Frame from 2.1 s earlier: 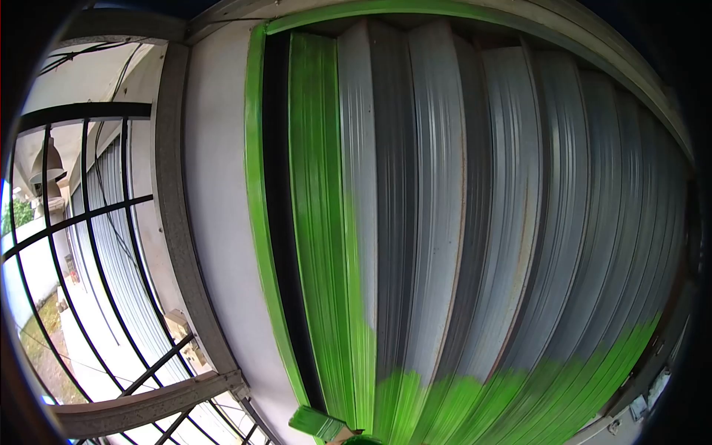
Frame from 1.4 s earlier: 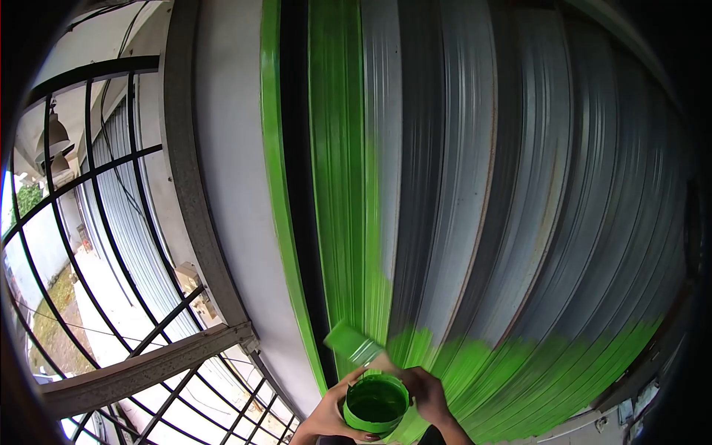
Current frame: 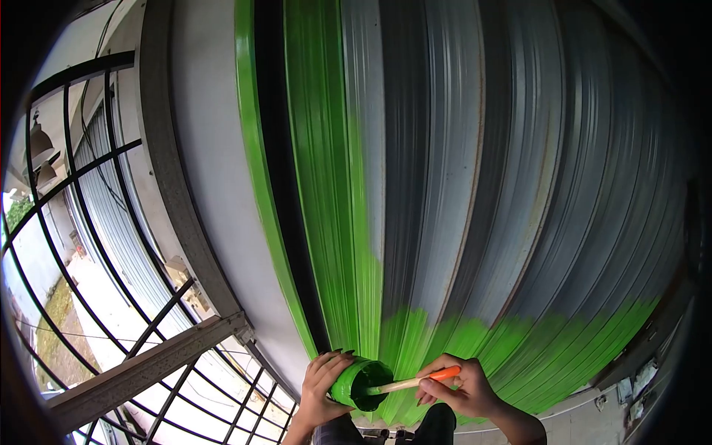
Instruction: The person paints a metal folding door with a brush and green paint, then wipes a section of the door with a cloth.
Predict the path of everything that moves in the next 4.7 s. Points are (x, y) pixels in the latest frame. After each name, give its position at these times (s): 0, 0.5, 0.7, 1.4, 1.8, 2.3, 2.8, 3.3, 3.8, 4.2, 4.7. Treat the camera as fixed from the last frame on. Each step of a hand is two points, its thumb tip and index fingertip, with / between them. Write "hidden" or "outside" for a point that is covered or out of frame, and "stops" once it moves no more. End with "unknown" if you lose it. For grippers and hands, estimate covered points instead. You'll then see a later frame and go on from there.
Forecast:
paintbrush with orange-tipped wooden handle: (400, 385) (407, 378) (406, 384) (389, 383) (394, 370) (381, 305) (360, 298) (359, 269) (346, 223) (333, 182) (338, 269)
small green paint cup: (359, 384) (363, 379) (363, 378) (374, 398) (373, 392) (357, 341) (346, 337) (342, 321) (337, 342) (338, 365) (329, 383)
left hand: (357, 400)/(349, 361) (357, 392)/(353, 356) (356, 390)/(353, 355) (379, 418)/(368, 374) (383, 411)/(361, 367) (376, 363)/(343, 323) (364, 355)/(329, 321) (362, 339)/(328, 306) (356, 360)/(331, 334) (358, 381)/(331, 351) (352, 402)/(326, 372)
right hand: (423, 385)/(421, 380) (413, 381)/(424, 372) (414, 387)/(425, 378) (373, 390)/(390, 378) (388, 361)/(404, 356) (377, 296)/(385, 293) (355, 291)/(366, 284) (352, 256)/(366, 256) (346, 232)/(352, 225) (319, 200)/(319, 198) (338, 277)/(337, 266)

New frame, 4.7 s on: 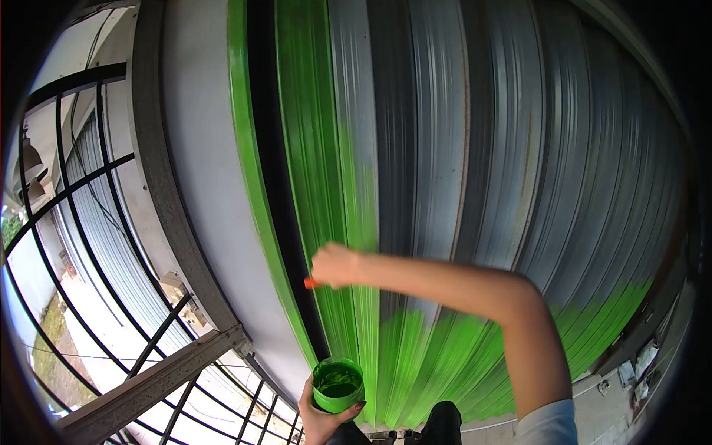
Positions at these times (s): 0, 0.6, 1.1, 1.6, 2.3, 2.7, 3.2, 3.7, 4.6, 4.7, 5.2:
paintbrush with orange-tipped wooden handle: (336, 275) (343, 281) (323, 229) (346, 297) (367, 306) (375, 194) (388, 255) (382, 308) (378, 210) (373, 234) (390, 224)
small green paint cup: (337, 386) (343, 391) (344, 392) (348, 394) (355, 397) (357, 398) (355, 398) (360, 399) stops
left hand: (362, 403)/(333, 376) (368, 407)/(339, 380) (369, 410)/(341, 383) (371, 410)/(344, 382) (379, 415)/(351, 385) (380, 417)/(352, 385) (379, 418)/(350, 386) (383, 418)/(354, 386) stops
right hand: (337, 283)/(334, 273) (333, 303)/(335, 298) (307, 233)/(312, 229) (335, 311)/(339, 309) (361, 320)/(369, 314) (373, 201)/(378, 201) (382, 257)/(391, 261) (379, 309)/(384, 308) (381, 226)/(383, 226) (379, 249)/(379, 248) (395, 236)/(393, 230)

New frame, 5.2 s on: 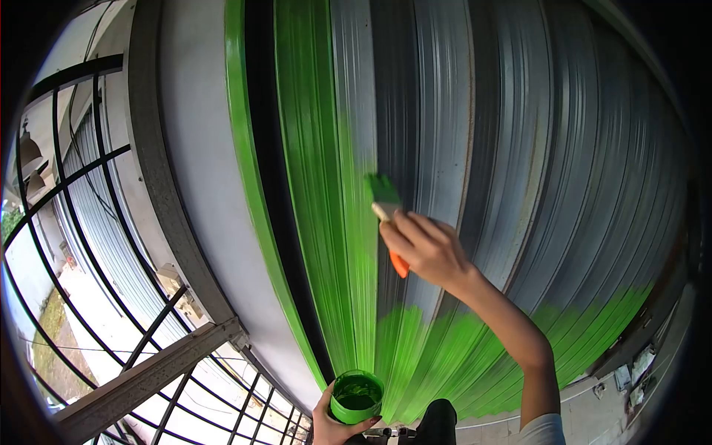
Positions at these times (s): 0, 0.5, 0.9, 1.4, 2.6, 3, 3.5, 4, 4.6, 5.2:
paintbrush with orange-tipped wooden handle: (388, 219) (385, 240) (378, 316) (380, 293) (384, 265) (375, 318) (374, 350) (378, 323) (363, 220) (310, 130)
right hand: (393, 232)/(392, 226) (395, 243)/(387, 244) (386, 321)/(383, 323) (384, 302)/(386, 301) (386, 280)/(386, 274) (377, 328)/(378, 323) (376, 358)/(379, 359) (380, 331)/(380, 328) (363, 234)/(367, 229) (302, 152)/(302, 151)

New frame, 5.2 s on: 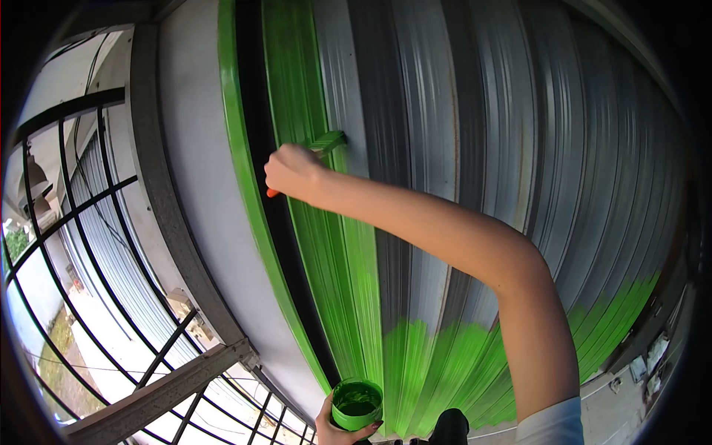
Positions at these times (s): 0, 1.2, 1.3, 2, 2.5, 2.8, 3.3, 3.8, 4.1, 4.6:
paintbrush with orange-tipped wooden handle: (305, 159) (309, 206) (302, 172) (291, 149) (320, 244) (299, 137) (328, 279) (386, 352) (382, 372) (373, 389)
small green paint cup: (357, 404) (347, 407) (350, 406) (348, 409) (346, 410) (350, 408) (337, 410) (372, 417) (384, 416) (391, 419)
left hand: (377, 425)/(345, 390) (371, 424)/(344, 395) (372, 424)/(345, 395) (371, 426)/(343, 396) (371, 428)/(341, 397) (371, 427)/(344, 396) (363, 427)/(336, 398) (379, 439)/(369, 403) (389, 438)/(379, 401) (394, 442)/(387, 400)
right hand: (299, 181)/(299, 179) (314, 218)/(309, 210) (303, 188)/(304, 190) (292, 161)/(289, 157) (324, 259)/(317, 247) (292, 153)/(293, 156) (331, 284)/(324, 277) (418, 361)/(403, 356) (409, 382)/(398, 377) (401, 403)/(395, 392)

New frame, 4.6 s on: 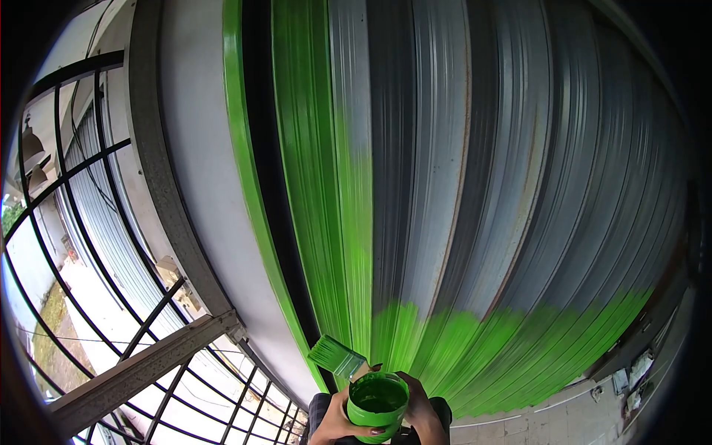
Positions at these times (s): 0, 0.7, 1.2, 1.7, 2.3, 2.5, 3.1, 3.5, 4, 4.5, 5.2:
paintbrush with orange-tipped wooden handle: (359, 372) (341, 368) (342, 368) (343, 368) (356, 369) (359, 372) (425, 355) (421, 368) (449, 372) (432, 386) (384, 387)
small green paint cup: (376, 406) (364, 400) (365, 397) (365, 393) (378, 398) (380, 399) (351, 375) (351, 374) (340, 369) (354, 381) (371, 400)
left hand: (378, 430)/(373, 385) (371, 425)/(358, 380) unknown
right hand: (387, 389)/(382, 376) (446, 368)/(445, 356) unknown

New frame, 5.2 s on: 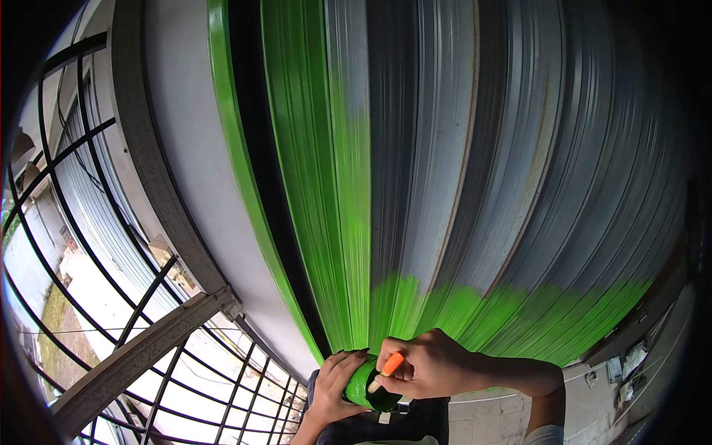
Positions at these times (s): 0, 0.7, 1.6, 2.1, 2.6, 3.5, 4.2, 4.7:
paintbrush with orange-tipped wooden handle: (384, 375) (385, 358) (381, 287) (316, 68) (289, 88) (319, 189) (317, 153) (294, 79)
small green paint cup: (369, 384) (371, 380) (338, 324) (342, 312) (346, 331) (339, 345) (328, 335) (330, 337)
left hand: (376, 396)/(362, 357) (374, 396)/(359, 355) (365, 342)/(318, 303) (368, 330)/(322, 294) (374, 350)/(328, 312) (368, 366)/(325, 328) (356, 356)/(315, 319) (357, 359)/(312, 319)
right hand: (384, 382)/(392, 366) (385, 357)/(393, 344) (387, 286)/(392, 275) (314, 73)/(328, 66) (293, 90)/(292, 90) (307, 210)/(314, 206) (310, 175)/(313, 175) (296, 80)/(297, 84)

